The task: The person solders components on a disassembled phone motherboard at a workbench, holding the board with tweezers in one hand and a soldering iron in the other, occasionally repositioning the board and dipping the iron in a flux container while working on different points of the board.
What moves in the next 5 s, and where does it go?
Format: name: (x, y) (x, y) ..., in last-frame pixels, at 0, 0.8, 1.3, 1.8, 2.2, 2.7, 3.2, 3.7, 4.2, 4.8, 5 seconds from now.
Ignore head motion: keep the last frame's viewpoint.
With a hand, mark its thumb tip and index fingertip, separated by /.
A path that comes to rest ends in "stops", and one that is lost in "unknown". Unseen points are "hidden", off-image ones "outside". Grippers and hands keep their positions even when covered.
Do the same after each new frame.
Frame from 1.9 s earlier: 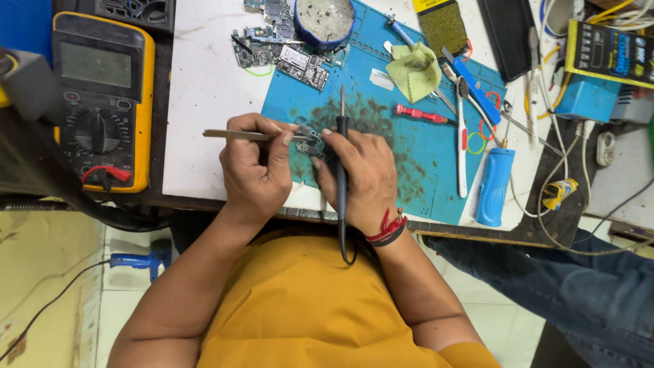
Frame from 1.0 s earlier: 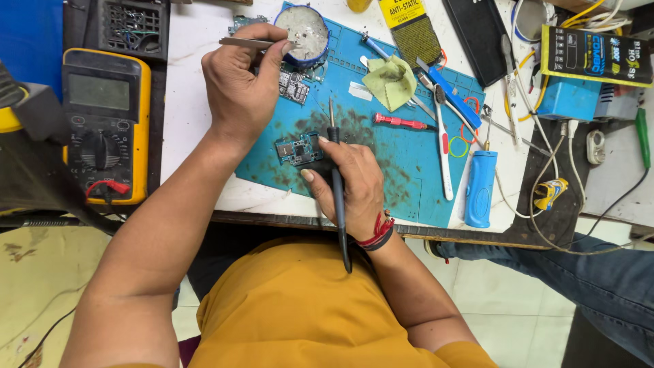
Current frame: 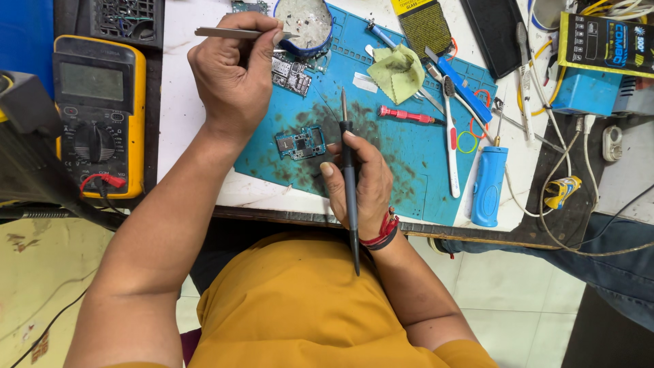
metal tweezers: (246, 34) (248, 36) (241, 41) (229, 108) (250, 141) (250, 140) (229, 137) (245, 143) stops
dark grey soldering iron: (349, 174) (345, 177) (345, 179) (367, 184) (368, 184) (369, 186) (372, 193) (368, 195) (367, 196) (366, 196) (344, 179)
left hand: (278, 28)/(276, 24) (277, 28)/(275, 27) (277, 35)/(273, 36) (265, 107)/(257, 101) (283, 138)/(277, 133) (280, 135)/(273, 132) (263, 133)/(254, 132) (278, 137)/(270, 135) stops
right hand: (325, 162)/(348, 134) (327, 158)/(342, 138) (327, 158)/(339, 138) (339, 164)/(348, 146) (342, 163)/(347, 148) (344, 165)/(345, 154) (341, 168)/(344, 166) (338, 170)/(341, 166) (337, 171)/(340, 169) (340, 171)/(343, 169) (323, 161)/(326, 141)

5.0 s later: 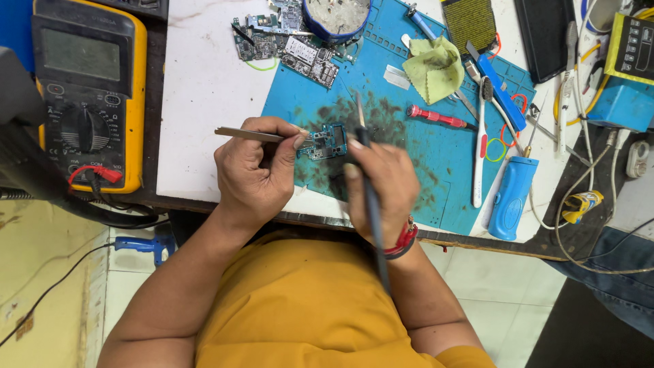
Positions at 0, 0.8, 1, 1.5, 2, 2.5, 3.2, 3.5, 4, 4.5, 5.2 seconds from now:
metal tweezers: (266, 137) (270, 135) (272, 139) (270, 148) (278, 150) (277, 151) (278, 150) (279, 150) (278, 150) (279, 149) (284, 153)
dark grey soldering iron: (369, 184) (378, 186) (392, 199) (394, 221) stops
left hand: (298, 133)/(292, 129) (301, 135)/(294, 129) (302, 138)/(293, 132) (303, 143)/(295, 139) (310, 147)/(304, 143) stops
right hand: (346, 161)/(353, 141) (362, 165)/(386, 142) (368, 171)/(376, 160) (360, 191)/(366, 187) (356, 188)/(362, 184) (355, 190)/(362, 186) (356, 189)/(363, 187) (357, 188)/(362, 185) (356, 189)/(361, 187) (359, 190)/(365, 186) (355, 185)/(362, 183)

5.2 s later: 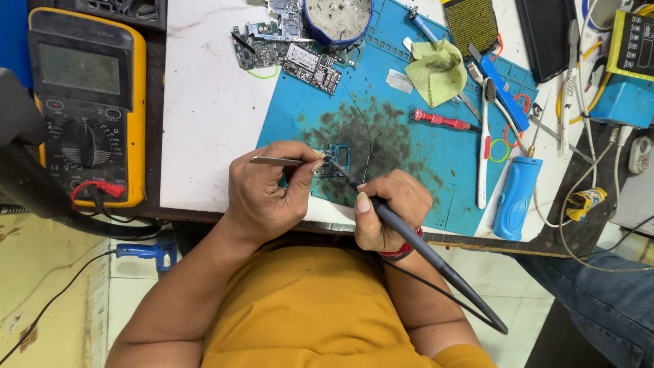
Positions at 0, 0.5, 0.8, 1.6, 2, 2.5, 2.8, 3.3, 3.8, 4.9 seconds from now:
metal tweezers: (288, 163) (289, 162) (289, 162) (288, 161) (283, 160) (274, 151) (269, 151) (281, 156) stops
dark grey soldering iron: (400, 226) (399, 226) (398, 226) (397, 226) (399, 201) (356, 176) (372, 178) (401, 202) (400, 220) (399, 220)
left hand: (318, 158)/(311, 153) (320, 158)/(313, 153) (320, 158)/(313, 153) (318, 157)/(311, 152) (313, 154)/(308, 151) (304, 145)/(295, 143) (301, 145)/(292, 139) (314, 153)/(308, 148) stops
right hand: (361, 193)/(367, 190) (360, 192)/(367, 190) (360, 193)/(367, 190) (359, 193)/(366, 189) (382, 180)/(393, 163) (336, 181)/(339, 144) (347, 170)/(365, 142) (378, 177)/(381, 165) (365, 191)/(371, 187) (363, 190)/(371, 187)

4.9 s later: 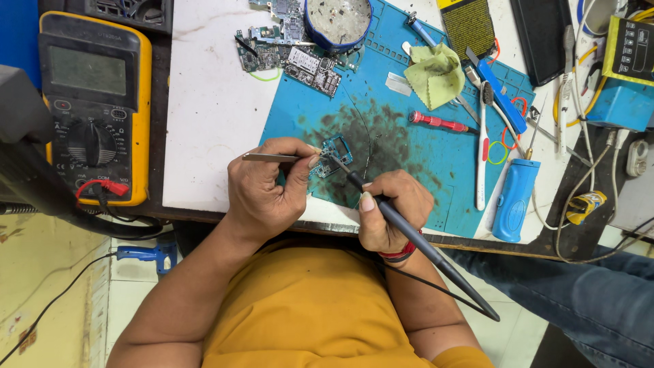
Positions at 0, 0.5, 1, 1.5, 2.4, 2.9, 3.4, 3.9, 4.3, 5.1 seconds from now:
dark grey soldering iron: (399, 221) (399, 222) (399, 222) (399, 222) (399, 221) (399, 221) (399, 222) (400, 222) (400, 222) (350, 178)
right hand: (364, 191)/(371, 189) (365, 193)/(371, 190) (365, 193)/(372, 191) (366, 192)/(373, 190) (365, 193)/(372, 191) (366, 192)/(372, 190) (364, 193)/(371, 189) (366, 193)/(373, 191) (366, 193)/(373, 191) (340, 188)/(335, 151)

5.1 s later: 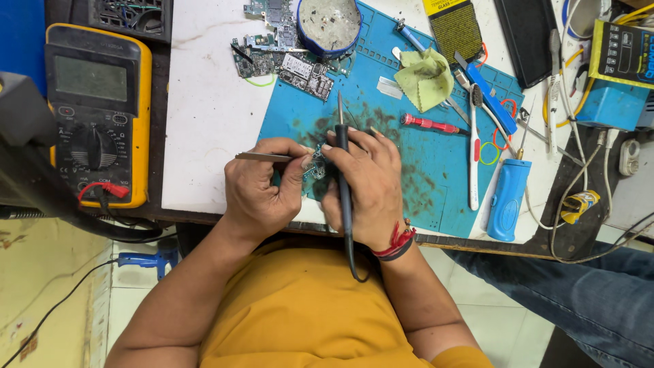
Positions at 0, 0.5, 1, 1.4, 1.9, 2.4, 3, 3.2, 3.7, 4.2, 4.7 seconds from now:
dark grey soldering iron: (344, 179) (384, 186) (398, 224) stops
right hand: (335, 189)/(329, 152) (362, 180)/(391, 157) (360, 194)/(364, 190) stops

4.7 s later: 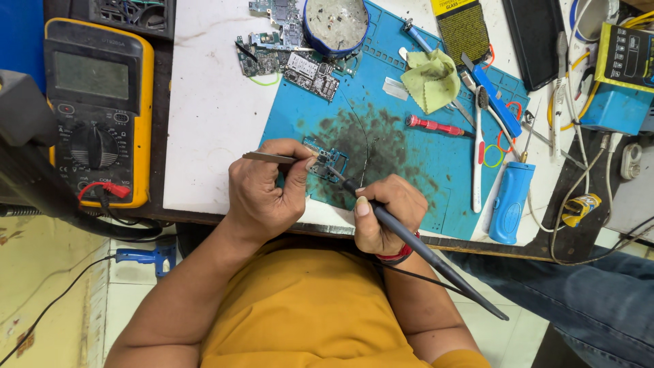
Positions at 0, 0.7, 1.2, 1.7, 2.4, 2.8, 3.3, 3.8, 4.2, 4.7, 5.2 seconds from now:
dark grey soldering iron: (400, 228) (400, 228) (401, 228) (401, 228) (366, 190) (353, 183) (405, 212) (406, 223) (404, 222) stops
left hand: (312, 156)/(302, 155) (313, 156)/(304, 155) (314, 155)/(304, 154) (314, 156)/(305, 155) (302, 149)/(292, 143) (304, 149)/(296, 147) (309, 150)/(301, 147) (316, 156)/(307, 153) stops
right hand: (362, 197)/(366, 195) (362, 197)/(367, 194) (363, 196)/(367, 194) (363, 196)/(367, 194) (349, 176)/(354, 153) (316, 179)/(346, 145) (375, 179)/(383, 165) (367, 190)/(369, 191) (365, 189)/(367, 190) stops

